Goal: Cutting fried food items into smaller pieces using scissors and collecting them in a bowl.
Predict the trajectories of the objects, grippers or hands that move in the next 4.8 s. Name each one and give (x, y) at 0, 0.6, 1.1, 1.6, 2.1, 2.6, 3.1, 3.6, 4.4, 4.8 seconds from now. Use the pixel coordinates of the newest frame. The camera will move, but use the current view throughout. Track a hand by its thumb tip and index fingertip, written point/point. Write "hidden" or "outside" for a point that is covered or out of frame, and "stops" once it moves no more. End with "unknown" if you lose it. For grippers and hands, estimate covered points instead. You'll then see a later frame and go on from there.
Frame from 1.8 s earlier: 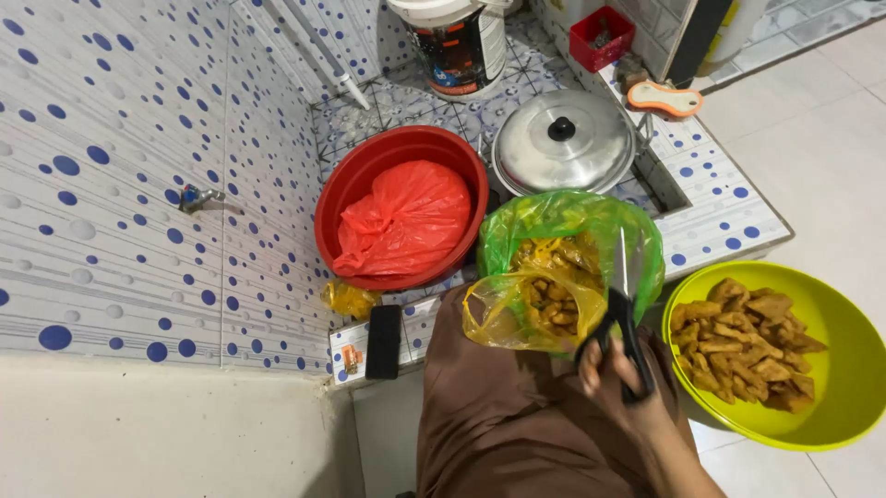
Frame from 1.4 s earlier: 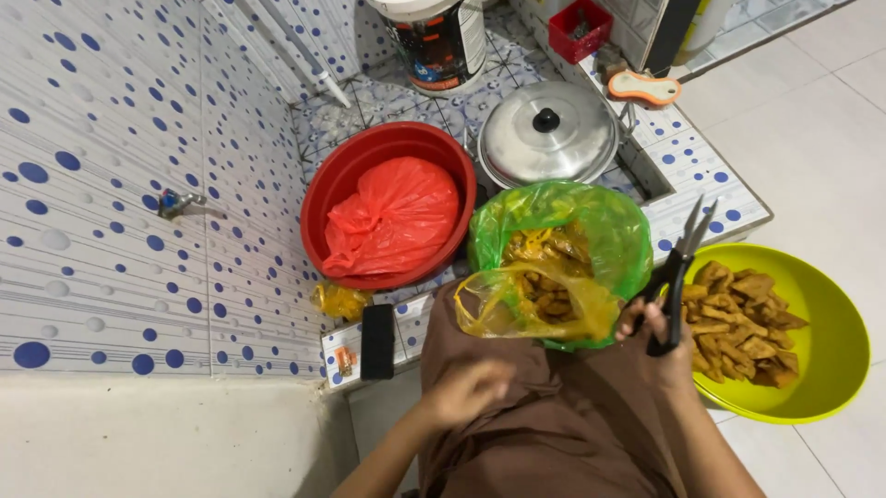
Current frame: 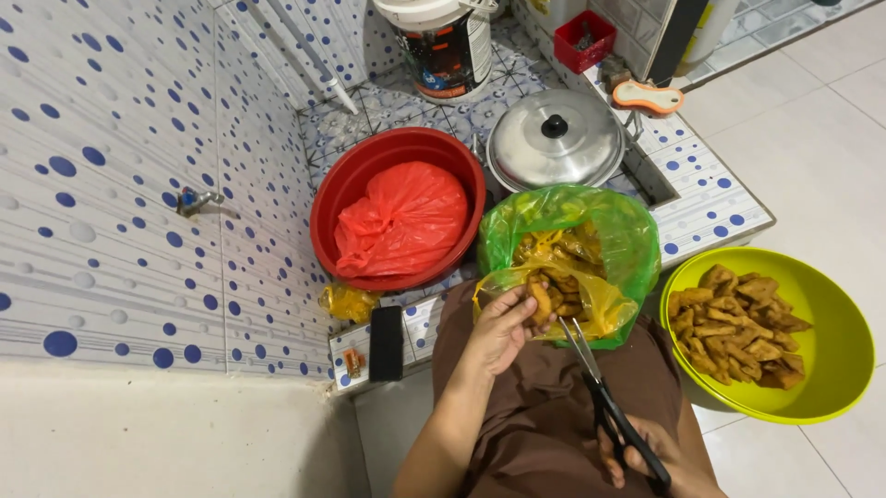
black-handled scissors: (604, 397) (630, 383) (668, 351) (657, 335) (630, 364) (601, 408) (601, 413) (602, 408) (596, 399) (610, 400)
fried tofu piece: (540, 302) (544, 321) (572, 362) (583, 353) (556, 313) (543, 299) (540, 300) (550, 303) (550, 304) (567, 318)
left hand: (531, 303)/(541, 285) (554, 340)/(546, 307) (572, 382)/(583, 334) (581, 354)/(579, 317) (550, 315)/(553, 288) (536, 302)/(536, 275) (534, 307)/(534, 279) (548, 320)/(550, 288) (546, 322)/(552, 290) (562, 329)/(569, 297)
right hand: (623, 450)/(607, 448) (661, 437)/(624, 436) (606, 401)/(627, 374) (599, 379)/(610, 368) (624, 430)/(609, 406) (640, 480)/(606, 464) (646, 481)/(608, 472) (659, 470)/(611, 474) (626, 439)/(620, 463) (636, 446)/(613, 454)

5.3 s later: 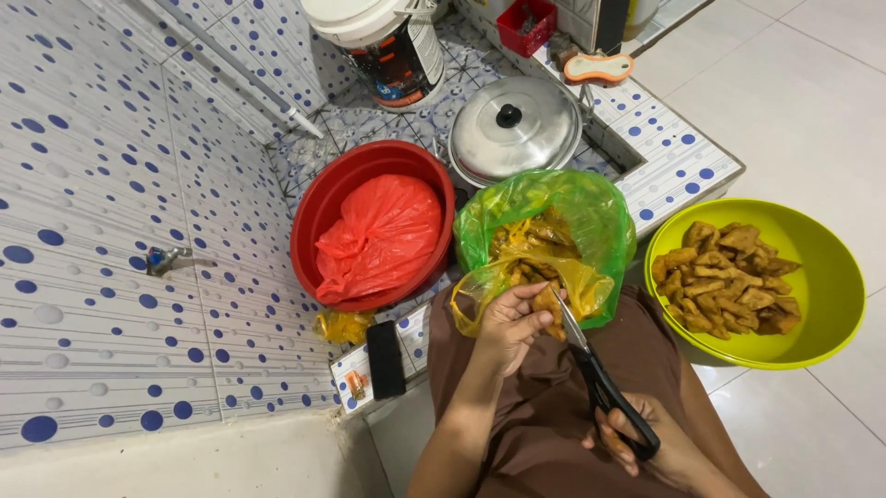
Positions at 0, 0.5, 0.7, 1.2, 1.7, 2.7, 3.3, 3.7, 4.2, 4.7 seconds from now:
black-handled scissors: (592, 369) (810, 324) (876, 328) (782, 315) (756, 322) (704, 320) (698, 323) (621, 351) (578, 384) (577, 388)
fried tofu piece: (548, 307) (623, 318) (669, 279) hidden hidden hidden hidden hidden hidden hidden
left hand: (546, 320)/(545, 286) (628, 320)/(636, 300) (671, 299)/(675, 276) (528, 293)/(530, 292) (537, 282)/(532, 288) (535, 300)/(535, 305) (542, 299)/(536, 298) (507, 303)/(513, 274) (500, 303)/(501, 282) (506, 307)/(507, 283)
right hand: (614, 406)/(610, 429) (829, 375)/(784, 390) outside/(802, 372) (808, 357)/(740, 360) (784, 365)/(720, 371) (722, 358)/(677, 375) (714, 361)/(673, 378) (634, 394)/(620, 400) (604, 434)/(588, 434) (604, 431)/(594, 440)

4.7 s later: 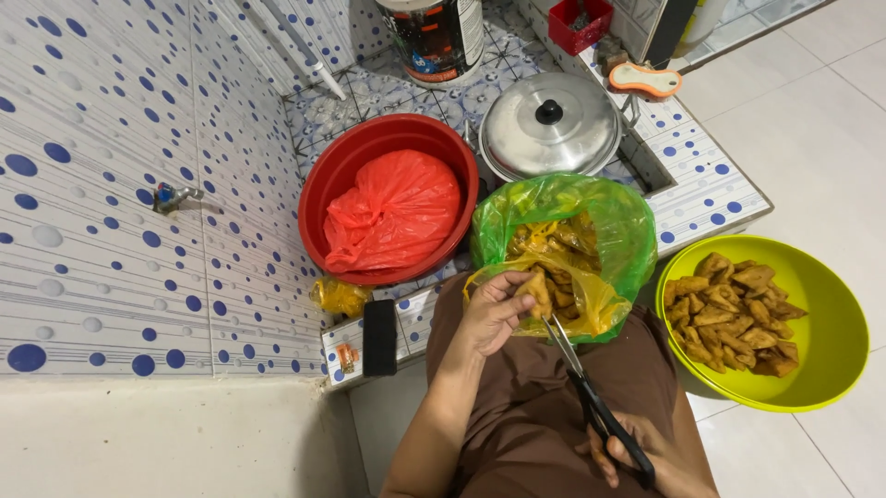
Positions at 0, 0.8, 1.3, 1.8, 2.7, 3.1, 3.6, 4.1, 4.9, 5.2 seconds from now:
black-handled scissors: (587, 391) (588, 381) (600, 378) (601, 372) (823, 374) (791, 369) (766, 365) (736, 345) (610, 404) (603, 401)
fried tofu piece: (536, 292) (546, 295) (566, 306) (572, 309) (728, 308) hidden hidden hidden hidden hidden
fried tofu piece: hidden hidden hidden hidden hidden hidden hidden (557, 291) (541, 302) (544, 304)
left hand: (529, 301)/(533, 277) (541, 307)/(546, 281) (562, 321)/(566, 294) (568, 322)/(570, 296) (710, 309)/(715, 283) (575, 286)/(578, 285) (559, 300)/(557, 284) (554, 306)/(557, 287) (525, 308)/(534, 289) (530, 307)/(538, 285)
right hand: (611, 438)/(595, 444) (602, 421)/(604, 439) (624, 422)/(604, 438) (609, 419)/(613, 433) (835, 386)/(792, 397) (797, 381)/(763, 394) (771, 380)/(741, 395) (727, 383)/(699, 394) (641, 472)/(618, 457) (638, 467)/(617, 464)

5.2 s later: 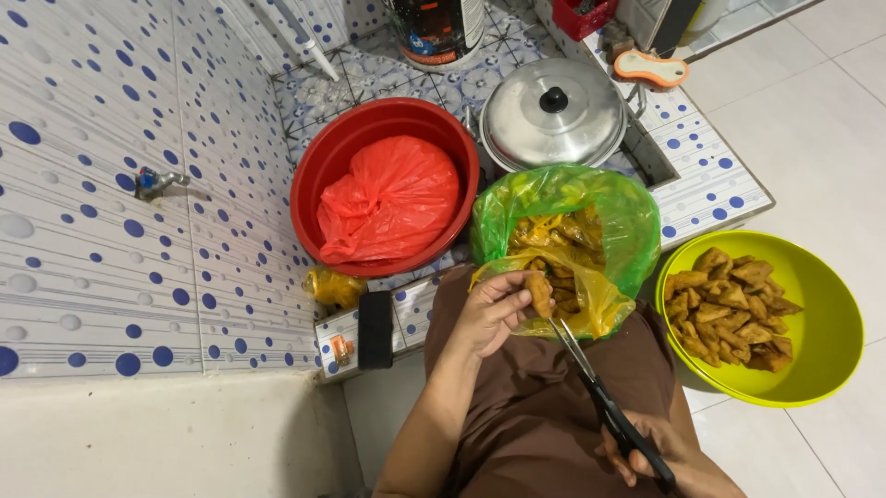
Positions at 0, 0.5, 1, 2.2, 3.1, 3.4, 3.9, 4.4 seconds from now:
black-handled scissors: (597, 391) (591, 388) (589, 383) (601, 371) (872, 379) (824, 369) (757, 358) (751, 365)
fried tofu piece: (540, 293) (544, 294) (549, 291) (575, 310) (710, 309) hidden hidden hidden
left hand: (526, 297)/(535, 274) (539, 302)/(549, 279) (542, 301)/(549, 274) (570, 318)/(576, 292) (694, 310)/(695, 293) (632, 278)/(640, 267) (540, 294)/(537, 289) (534, 295)/(533, 287)
right hand: (631, 457)/(609, 453) (627, 447)/(607, 446) (614, 436)/(597, 440) (608, 419)/(608, 433) (875, 426)/(803, 417) (835, 416)/(764, 406) (767, 405)/(712, 406) (756, 411)/(702, 410)

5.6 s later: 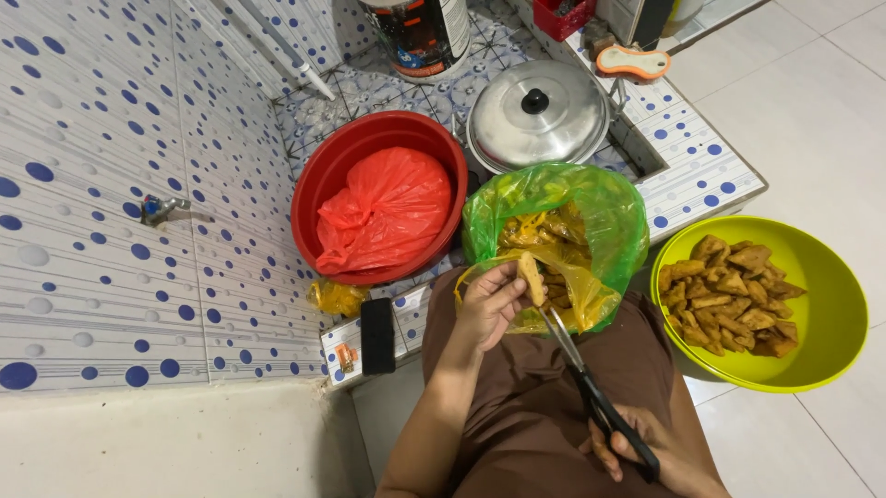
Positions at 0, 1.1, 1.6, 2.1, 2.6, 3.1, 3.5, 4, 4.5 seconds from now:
black-handled scissors: (586, 385) (591, 376) (599, 365) (600, 363) (832, 328) (810, 330) (758, 324) (751, 333) (650, 368)
fried tofu piece: (532, 278) (548, 290) (566, 303) (565, 302) (628, 319) (718, 303) stops
left hand: (520, 284)/(530, 268) (536, 296)/(546, 277) (555, 311)/(567, 292) (555, 307)/(564, 287) (632, 313)/(637, 300) (629, 280)/(639, 270) (517, 276)/(521, 274) (521, 274)/(518, 278) (520, 288)/(535, 281)
right hand: (613, 436)/(594, 438) (600, 419)/(602, 431) (619, 416)/(604, 426) (619, 405)/(613, 425) (863, 388)/(785, 380) (846, 382)/(766, 381) (791, 371)/(727, 379) (781, 381)/(721, 391) (675, 420)/(651, 391)

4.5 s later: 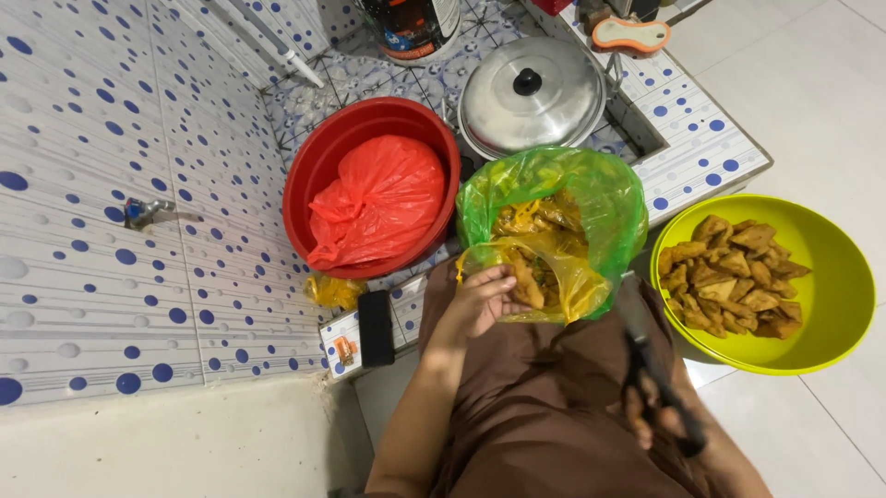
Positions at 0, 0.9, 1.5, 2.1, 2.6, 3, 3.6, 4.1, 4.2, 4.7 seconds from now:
black-handled scissors: (642, 360) (586, 375) (591, 371) (590, 364) (592, 364) (597, 360) (600, 356) (706, 337) (769, 323) (808, 339)
fried tofu piece: (525, 281) (530, 276) (541, 279) (550, 275) (550, 275) (562, 294) (565, 295) (597, 241) (634, 263) hidden
left hand: (511, 280)/(527, 273) (516, 283)/(530, 259) (530, 287)/(544, 261) (539, 286)/(547, 263) (536, 285)/(545, 262) (554, 301)/(565, 279) (556, 302)/(567, 278) (593, 253)/(600, 228) (633, 264)/(639, 242) (644, 259)/(658, 248)
right hand: (666, 413)/(644, 382) (609, 419)/(599, 429) (617, 411)/(604, 427) (609, 400)/(602, 423) (612, 407)/(599, 422) (623, 402)/(604, 421) (619, 395)/(607, 415) (743, 399)/(703, 391) (794, 383)/(743, 376) (832, 386)/(758, 379)

